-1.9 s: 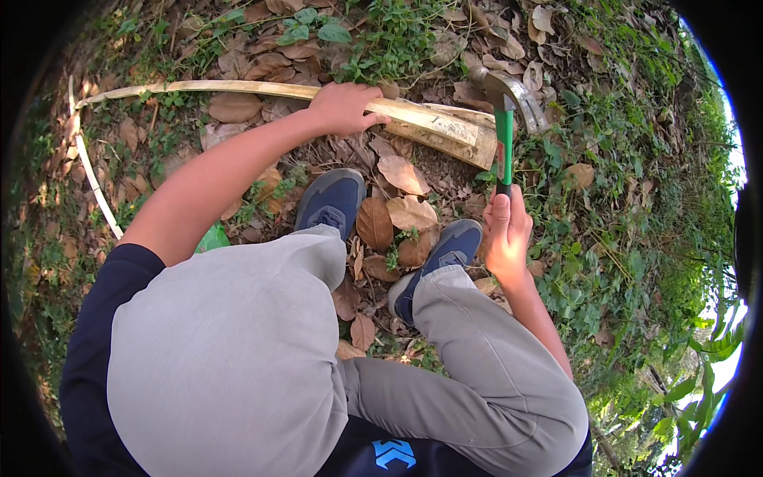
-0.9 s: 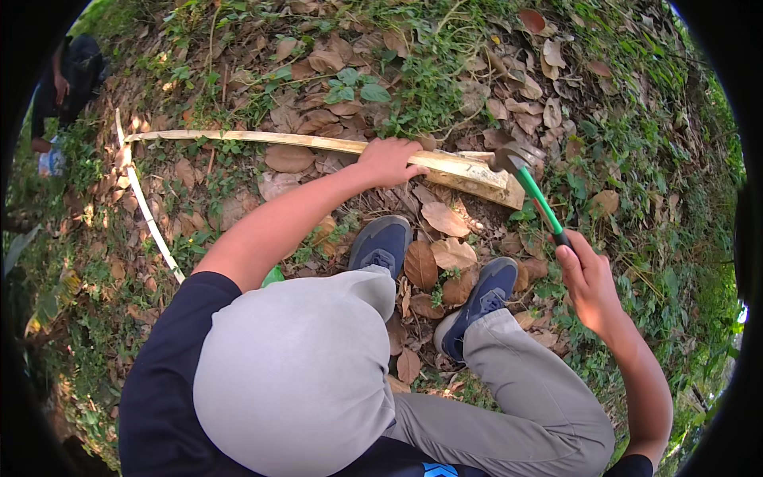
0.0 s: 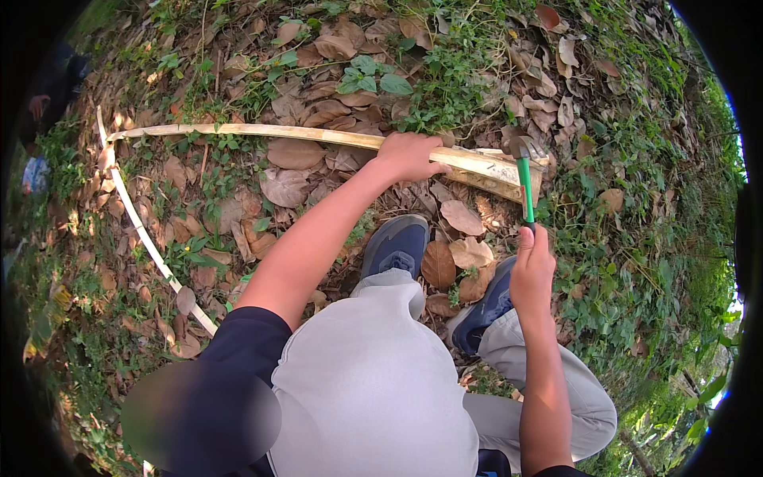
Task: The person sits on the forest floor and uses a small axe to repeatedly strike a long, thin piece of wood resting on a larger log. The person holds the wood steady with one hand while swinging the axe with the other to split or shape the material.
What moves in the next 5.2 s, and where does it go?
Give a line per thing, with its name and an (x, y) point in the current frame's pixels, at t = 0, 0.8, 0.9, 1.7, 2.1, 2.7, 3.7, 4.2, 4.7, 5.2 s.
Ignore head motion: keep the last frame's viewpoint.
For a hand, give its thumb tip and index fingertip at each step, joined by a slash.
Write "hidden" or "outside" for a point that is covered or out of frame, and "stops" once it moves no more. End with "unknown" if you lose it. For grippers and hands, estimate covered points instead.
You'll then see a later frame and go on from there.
claw hammer with green and black handle: (526, 182) (522, 190) (548, 180) (512, 196) (545, 185) (532, 195) (561, 194) (594, 185) (583, 192) (527, 184)
right hand: (528, 230)/(524, 232) (527, 236)/(515, 246) (543, 231)/(527, 241) (522, 232)/(513, 247) (530, 228)/(523, 242) (513, 233)/(511, 248) (522, 231)/(524, 248) (539, 221)/(546, 242) (540, 240)/(547, 251) (513, 244)/(523, 251)

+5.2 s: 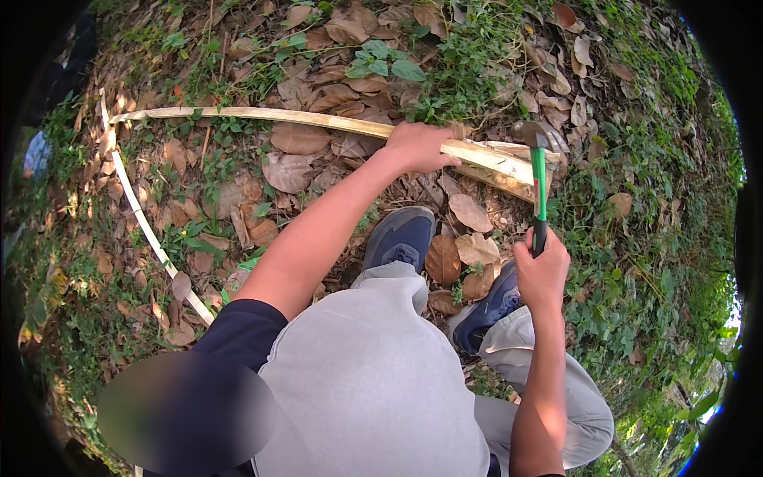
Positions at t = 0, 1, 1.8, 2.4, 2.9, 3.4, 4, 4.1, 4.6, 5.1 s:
claw hammer with green and black handle: (539, 180) (537, 189) (585, 199) (532, 191) (557, 193) (577, 197) (551, 188) (507, 202) (547, 192) (573, 197)
right hand: (522, 242)/(532, 249) (525, 246)/(532, 255) (533, 235)/(540, 248) (507, 239)/(517, 250) (511, 237)/(522, 251) (517, 232)/(528, 248) (520, 231)/(527, 239) (500, 244)/(508, 249) (526, 233)/(529, 237) (537, 237)/(536, 229)

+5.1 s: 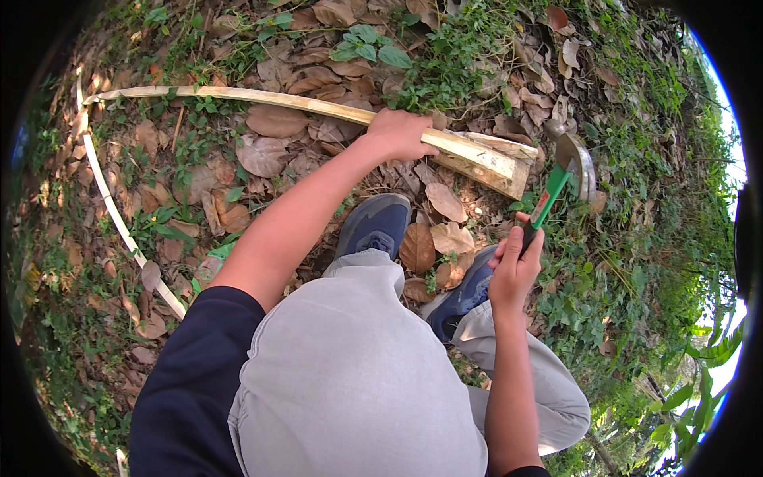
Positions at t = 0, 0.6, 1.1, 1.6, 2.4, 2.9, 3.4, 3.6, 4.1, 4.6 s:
claw hammer with green and black handle: (551, 192) (540, 189) (541, 185) (528, 170) (501, 177) (493, 181) (498, 177) (533, 167) (525, 171) (523, 178)
right hand: (514, 228)/(513, 221) (511, 233)/(510, 235) (513, 231)/(514, 229) (511, 219)/(508, 230) (498, 218)/(495, 236) (491, 219)/(485, 236) (492, 215)/(487, 229) (511, 213)/(506, 226) (511, 218)/(503, 230) (510, 218)/(501, 232)

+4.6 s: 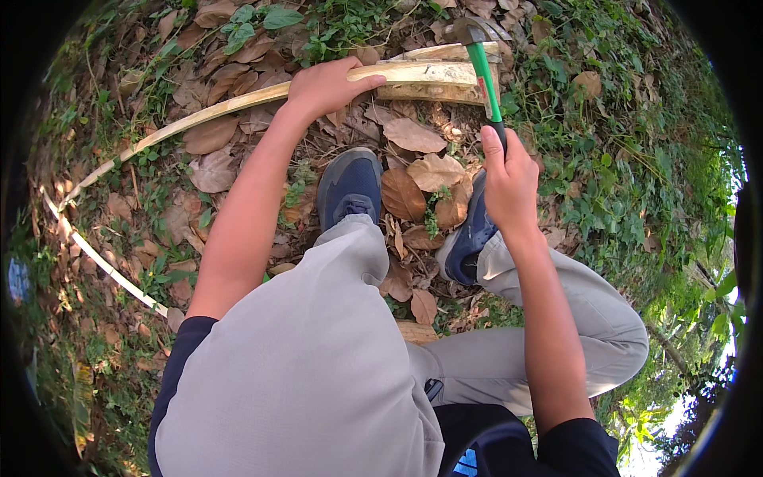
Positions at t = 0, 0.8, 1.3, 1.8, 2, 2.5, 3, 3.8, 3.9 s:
claw hammer with green and black handle: (484, 78) (462, 93) (448, 99) (459, 95) (495, 52) (492, 60) (470, 71) (465, 86) (460, 91)
right hand: (485, 128)/(485, 148) (470, 141)/(473, 159) (456, 148)/(461, 163) (470, 137)/(475, 156) (495, 116)/(490, 137) (495, 124)/(491, 144) (477, 129)/(475, 152) (483, 128)/(478, 153) (480, 130)/(481, 156)

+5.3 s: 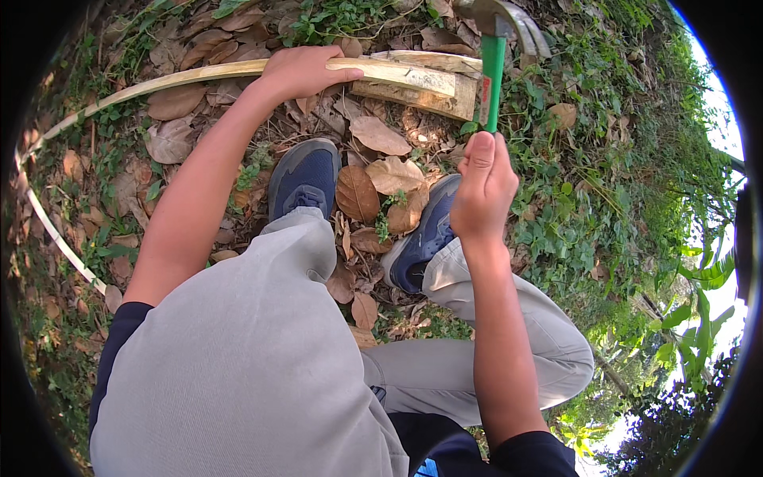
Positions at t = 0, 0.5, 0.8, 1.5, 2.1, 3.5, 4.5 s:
claw hammer with green and black handle: (491, 75) (499, 61) (428, 99) (476, 38) (467, 69) (397, 162) (443, 105)
right hand: (475, 133)/(463, 155) (483, 122)/(461, 146) (443, 143)/(441, 172) (484, 102)/(460, 131) (474, 127)/(450, 155) (411, 197)/(402, 223) (451, 172)/(417, 200)

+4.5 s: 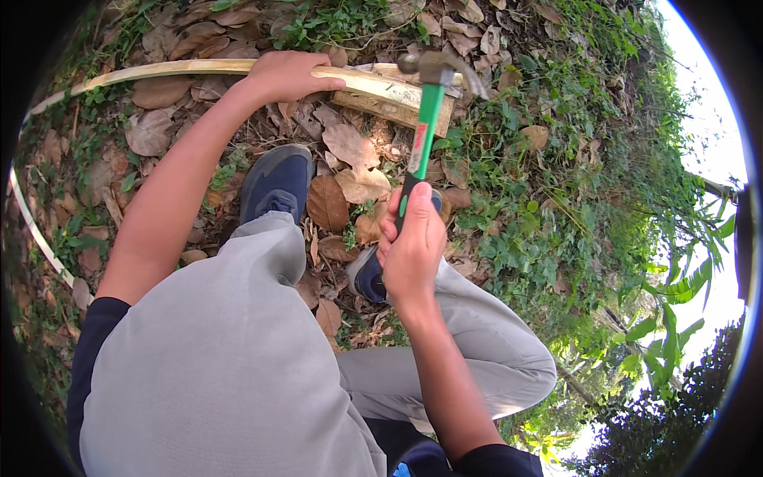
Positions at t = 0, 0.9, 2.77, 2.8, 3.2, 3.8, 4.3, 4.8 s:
claw hammer with green and black handle: (426, 124) (490, 83) (431, 108) (411, 123) (421, 115) (404, 142) (490, 125) (403, 131)
right hand: (427, 189)/(390, 213) (478, 143)/(442, 172) (417, 154)/(417, 174) (404, 164)/(406, 182) (408, 162)/(410, 189) (390, 182)/(393, 201) (432, 157)/(430, 174) (397, 177)/(402, 198)

